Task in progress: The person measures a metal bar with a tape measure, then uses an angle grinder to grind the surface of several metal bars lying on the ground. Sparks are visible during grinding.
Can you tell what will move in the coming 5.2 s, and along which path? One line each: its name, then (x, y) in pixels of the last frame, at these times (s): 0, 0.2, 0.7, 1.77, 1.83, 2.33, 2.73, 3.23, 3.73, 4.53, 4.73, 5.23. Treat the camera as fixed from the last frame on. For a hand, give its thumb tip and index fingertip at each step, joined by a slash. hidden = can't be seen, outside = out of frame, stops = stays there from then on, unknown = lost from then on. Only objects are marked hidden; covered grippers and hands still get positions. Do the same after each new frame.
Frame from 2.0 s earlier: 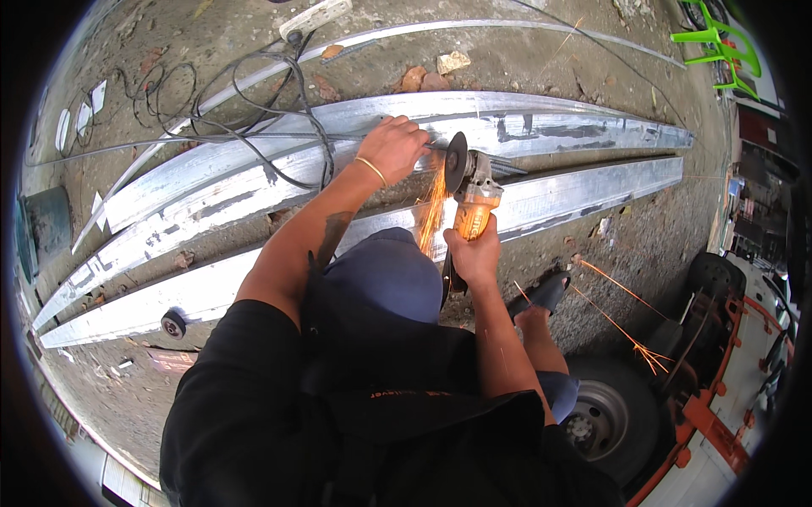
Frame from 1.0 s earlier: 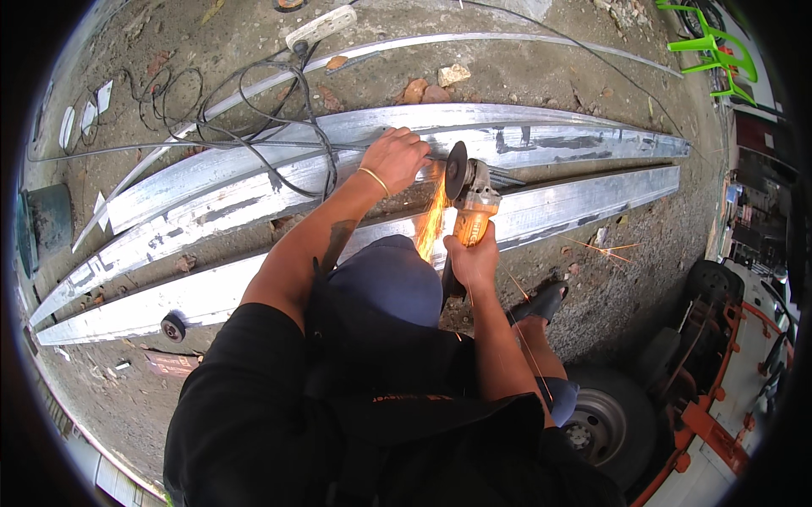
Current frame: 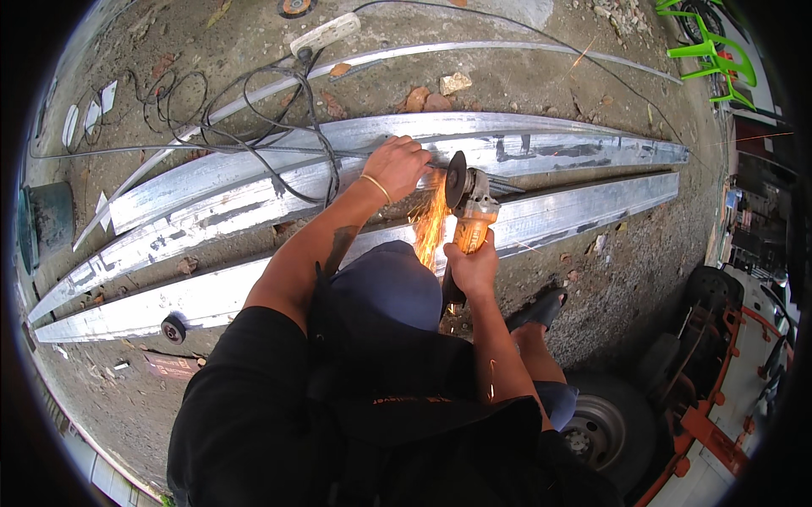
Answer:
orange angle grinder: (473, 218) (473, 218) (473, 218) (468, 226) (470, 228) (595, 266) (591, 278) (587, 279) (577, 288) (577, 253) (572, 259) (574, 259)
long thin metal rod: (247, 148) (247, 148) (247, 147) (246, 155) (250, 152) (286, 154) (283, 142) (374, 142) (428, 162) stops
short metal rod piece: (360, 68) hidden hidden hidden hidden hidden hidden hidden hidden (512, 144) (506, 150) (502, 154)
right hand: (450, 244)/(470, 229) (451, 242)/(471, 226) (450, 242)/(470, 227) (447, 251)/(466, 234) (448, 253)/(467, 237) (569, 278)/(583, 262) (567, 287)/(578, 274) (562, 290)/(572, 278) (553, 298)/(565, 287) (555, 264)/(564, 257) stops

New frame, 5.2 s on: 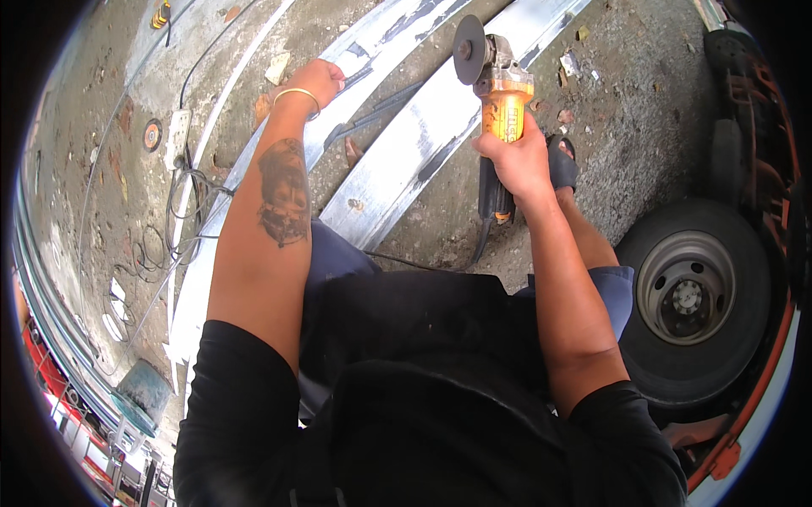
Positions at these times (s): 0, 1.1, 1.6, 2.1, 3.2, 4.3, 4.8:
orange angle grinder: (502, 108) (510, 117) (490, 112) (395, 129) (380, 130) (389, 121) (389, 122)
long thin metal rod: (211, 215) hidden hidden (192, 233) (174, 236) (157, 254) (154, 259)
short metal rod piece: (351, 80) hidden hidden hidden (239, 135) stops
left hand: (337, 86)/(337, 82) (344, 82)/(341, 78) (323, 73)/(320, 74) (294, 126)/(289, 116) (308, 131)/(304, 125) (314, 128)/(307, 126) (316, 127)/(308, 126)
right hand: (479, 138)/(495, 118) (488, 135)/(501, 120) (474, 140)/(482, 120) (389, 161)/(392, 131) (373, 163)/(381, 137) (388, 159)/(398, 134) (388, 158)/(398, 133)

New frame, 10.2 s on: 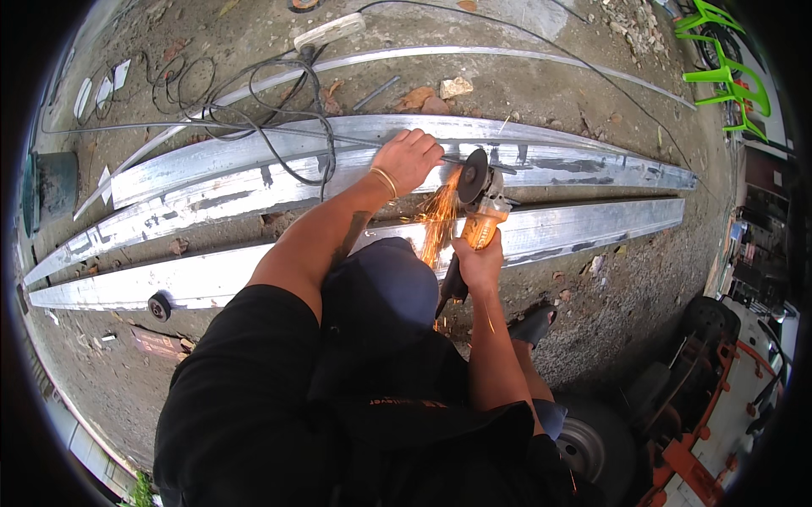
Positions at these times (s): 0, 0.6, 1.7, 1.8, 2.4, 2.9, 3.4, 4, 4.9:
orange angle grinder: (482, 217) (532, 240) (567, 272) (564, 276) (551, 280) (541, 261) (540, 265) (541, 263) (484, 225)
long thin metal rod: (260, 128) (292, 129) (253, 132) (253, 132) (253, 132) (253, 132) (253, 132) (253, 132) (265, 131)
short metal rod piece: (376, 93) (376, 93) hidden hidden (395, 85) (432, 149) (430, 156) (426, 156) (412, 159)
left hand: (439, 164)/(434, 156) (447, 154)/(438, 143) (515, 138)/(501, 123) (461, 84)/(446, 72) (385, 92)/(379, 80) (419, 149)/(423, 142) (424, 155)/(428, 146) (430, 147)/(446, 135) (378, 157)/(379, 148)
right hand: (456, 239)/(474, 229) (505, 254)/(520, 245) (543, 273)/(555, 270) (540, 278)/(552, 276) (529, 287)/(541, 280) (517, 271)/(530, 262) (517, 271)/(529, 264) (517, 270)/(529, 263) (453, 246)/(470, 232)

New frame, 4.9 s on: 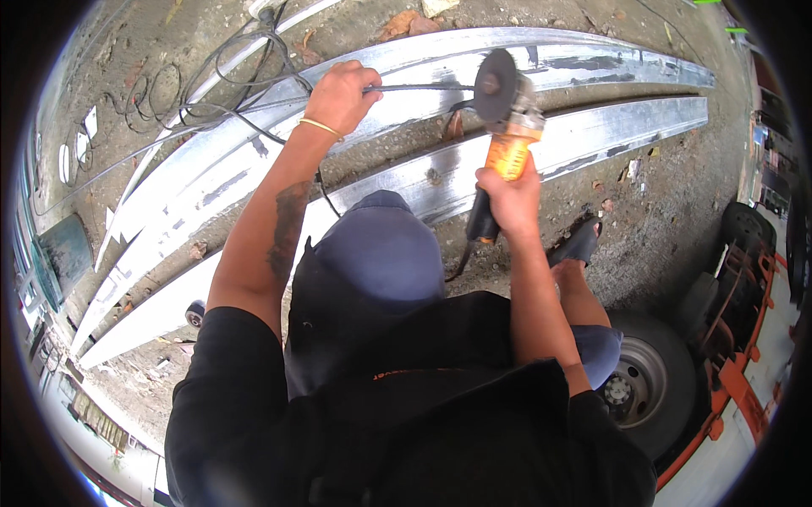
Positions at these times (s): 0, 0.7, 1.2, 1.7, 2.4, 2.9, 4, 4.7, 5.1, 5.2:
orange angle grinder: (510, 142) (480, 147) (472, 145) (470, 144) (472, 144) (474, 141) stops
long thin metal rod: (247, 109) (253, 105) (264, 106) (260, 106) (258, 106) (252, 109) (243, 113) (236, 114) (231, 115) (229, 116)
left hand: (376, 96)/(374, 87) (393, 87)/(389, 85) (405, 88)/(402, 85) (408, 88)/(404, 84) (407, 91)/(403, 85) (409, 91)/(408, 84) (411, 93)/(411, 86) stops
right hand: (482, 170)/(497, 153) (454, 178)/(472, 160) (451, 176)/(470, 160) (449, 175)/(468, 160) (450, 173)/(472, 158) (451, 171)/(471, 154) stops

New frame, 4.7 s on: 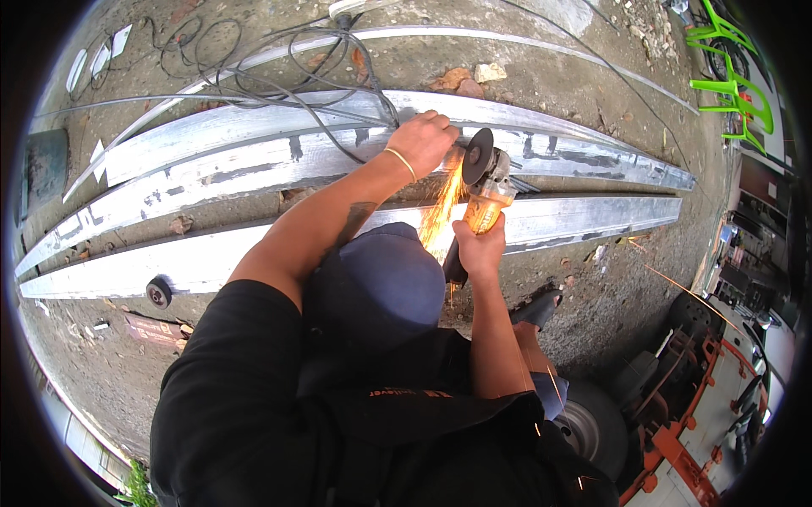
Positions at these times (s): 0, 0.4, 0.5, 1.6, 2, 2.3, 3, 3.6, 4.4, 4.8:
orange angle grinder: (483, 202) (484, 202) (484, 200) (482, 203) (482, 202) (483, 203) (482, 201) (522, 220) (606, 306) (603, 307)
long thin metal rod: (279, 103) (274, 101) (272, 102) (273, 102) (273, 102) (273, 102) (272, 102) (270, 103) (284, 98) (302, 95)
short metal rod piece: hidden hidden hidden hidden hidden hidden hidden (447, 141) (424, 129) (480, 140)
left hand: (445, 147)/(444, 141) (448, 148)/(447, 140) (448, 148)/(447, 140) (444, 146)/(445, 141) (443, 146)/(444, 141) (445, 146)/(444, 142) (446, 147)/(444, 142) (441, 148)/(439, 142) (398, 132)/(393, 124) (456, 140)/(451, 133)
right hand: (458, 222)/(478, 211) (458, 222)/(478, 211) (458, 221)/(477, 209) (458, 223)/(477, 213) (456, 224)/(475, 213) (456, 224)/(475, 213) (456, 222)/(474, 212) (493, 238)/(510, 226) (587, 308)/(595, 298) (581, 312)/(591, 301)

